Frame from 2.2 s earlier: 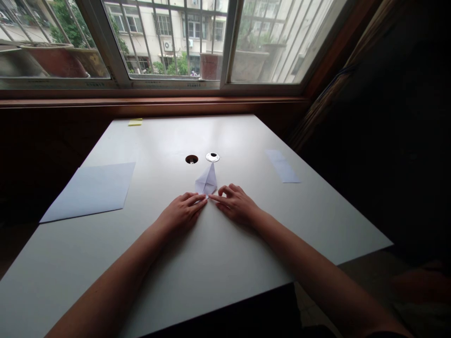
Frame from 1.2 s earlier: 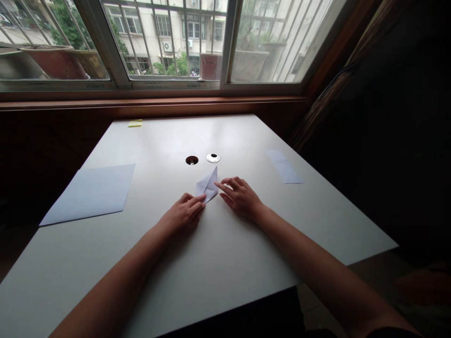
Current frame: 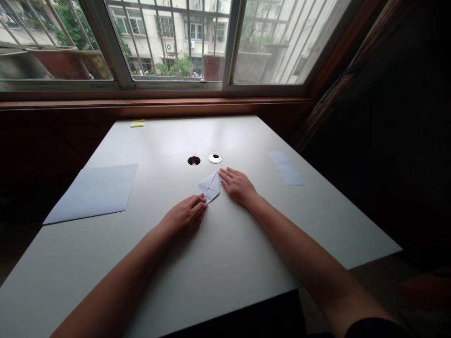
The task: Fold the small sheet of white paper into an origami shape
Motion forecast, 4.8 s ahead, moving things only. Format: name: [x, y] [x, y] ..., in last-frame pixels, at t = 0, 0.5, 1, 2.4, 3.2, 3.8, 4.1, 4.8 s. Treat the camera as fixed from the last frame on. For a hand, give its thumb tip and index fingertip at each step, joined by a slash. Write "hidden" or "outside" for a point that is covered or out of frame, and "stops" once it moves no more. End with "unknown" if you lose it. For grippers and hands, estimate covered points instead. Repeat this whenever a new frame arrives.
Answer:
small folded white origami paper: [210, 187] [206, 184] [206, 187] [206, 192] [210, 191] [209, 196] stops
left hand: [203, 213]/[211, 207] [204, 213]/[211, 200] [203, 213]/[211, 201] [194, 214]/[201, 209] [196, 209]/[199, 201] [197, 205]/[201, 204] stops
right hand: [223, 181]/[219, 172] [217, 206]/[206, 196] [215, 195]/[209, 184] [212, 205]/[205, 202] [215, 201]/[210, 197] [214, 204]/[208, 201] stops

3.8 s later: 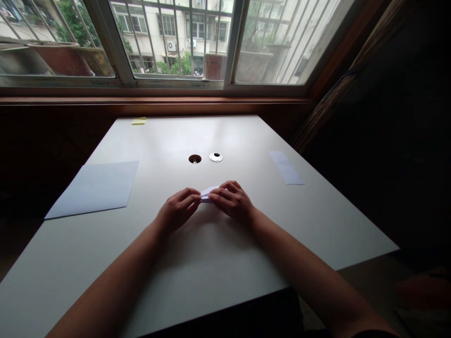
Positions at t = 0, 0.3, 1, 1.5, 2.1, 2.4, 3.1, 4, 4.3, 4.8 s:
small folded white origami paper: [210, 193] [210, 194] [211, 195] [212, 194] [211, 195] [211, 194] [209, 186] [206, 190] [203, 188] [201, 187]
left hand: [198, 202]/[202, 201] [197, 203]/[202, 203] [197, 205]/[202, 204] [195, 203]/[198, 198] [196, 204]/[202, 199] [196, 204]/[201, 200] [193, 191]/[192, 195] [201, 199]/[205, 207] [196, 193]/[200, 192] [193, 190]/[195, 192]
right hand: [215, 201]/[209, 198] [213, 202]/[208, 199] [214, 204]/[208, 201] [219, 201]/[213, 197] [215, 202]/[210, 195] [217, 197]/[213, 195] [213, 200]/[209, 188] [218, 199]/[210, 196] [216, 203]/[207, 202] [218, 200]/[207, 199]

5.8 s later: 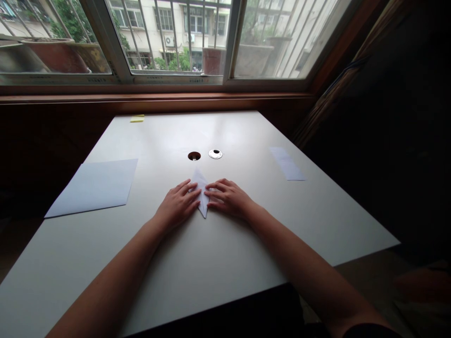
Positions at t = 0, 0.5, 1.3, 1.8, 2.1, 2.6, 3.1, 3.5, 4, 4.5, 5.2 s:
small folded white origami paper: [201, 192] [201, 191] [202, 189] [203, 189] [202, 188] [203, 190] [209, 190] [214, 188] stops
left hand: [198, 203]/[203, 191] [202, 206]/[202, 188] [202, 209]/[208, 201] [203, 212]/[210, 209] [206, 215]/[208, 213] [206, 212]/[208, 212] [199, 207]/[205, 204] [200, 209]/[209, 206] [204, 213]/[216, 208] [207, 214]/[217, 208] [189, 206]/[202, 206]
right hand: [210, 205]/[204, 194] [208, 211]/[204, 190] [210, 208]/[205, 190] [210, 207]/[205, 189] [209, 206]/[206, 188] [212, 201]/[206, 188] [213, 200]/[212, 184] [214, 196]/[214, 180] [219, 189]/[216, 176] [215, 186]/[214, 181] [213, 189]/[208, 178]

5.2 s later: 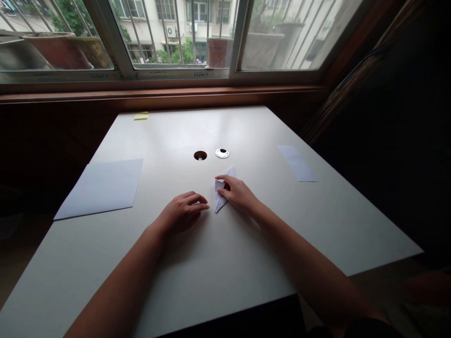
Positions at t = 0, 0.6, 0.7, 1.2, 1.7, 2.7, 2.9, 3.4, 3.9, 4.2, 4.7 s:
small folded white origami paper: [222, 191] [224, 188] [226, 187] [226, 185] [226, 186] [221, 182] [218, 181] [213, 193] [214, 196] stops
left hand: [196, 209]/[209, 209] [211, 217]/[218, 207] [211, 217]/[218, 204] [215, 217]/[217, 202] [216, 215]/[221, 202] [214, 213]/[222, 201] [214, 211]/[221, 199] [210, 205]/[214, 191] [209, 208]/[211, 187] [204, 204]/[204, 201] [207, 212]/[204, 204]
right hand: [221, 190]/[215, 180] [224, 185]/[219, 176] [225, 184]/[221, 174] [226, 184]/[222, 175] [226, 184]/[222, 176] [226, 183]/[221, 175] [226, 183]/[222, 177] [218, 203]/[212, 184] [222, 197]/[224, 197] [224, 203]/[226, 202] [227, 210]/[220, 200]

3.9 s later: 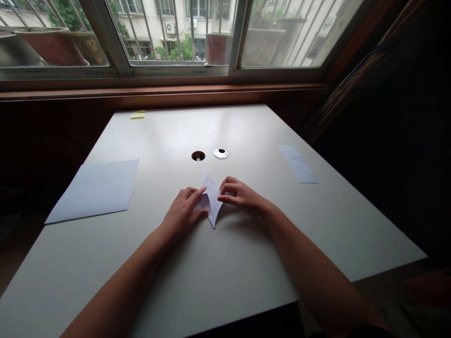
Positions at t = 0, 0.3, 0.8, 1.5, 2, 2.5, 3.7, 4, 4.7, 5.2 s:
small folded white origami paper: [211, 198] [210, 199] [211, 201] [212, 201] [212, 201] [210, 201] [212, 201] [212, 199] [210, 193] [212, 188]
left hand: [206, 210]/[209, 189] [201, 207]/[202, 204] [205, 216]/[202, 207] [208, 220]/[211, 200] [207, 218]/[211, 197] [201, 209]/[209, 196] [206, 220]/[212, 205] [201, 211]/[210, 208] [196, 198]/[202, 190] [203, 203]/[204, 202]
right hand: [220, 200]/[222, 200] [222, 206]/[224, 205] [225, 213]/[218, 203] [225, 218]/[218, 202] [219, 224]/[226, 212] [218, 228]/[216, 214] [218, 221]/[220, 212] [219, 223]/[215, 208] [218, 198]/[206, 193] [220, 195]/[206, 190]

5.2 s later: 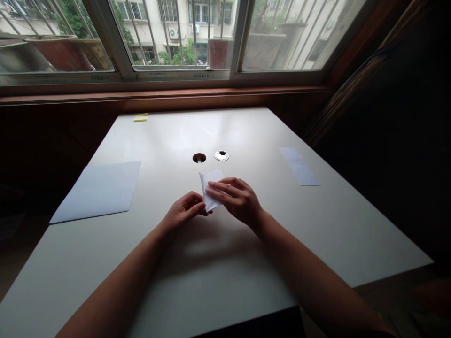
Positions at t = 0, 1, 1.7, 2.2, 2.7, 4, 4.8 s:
small folded white origami paper: [212, 190] [208, 188] [206, 187] [204, 186] [203, 187] [203, 184] [208, 180]
right hand: [220, 197]/[207, 192] [208, 211]/[202, 187] [209, 209]/[203, 187] [208, 208]/[201, 187] [206, 208]/[201, 187] [207, 207]/[207, 193] [211, 200]/[211, 203]

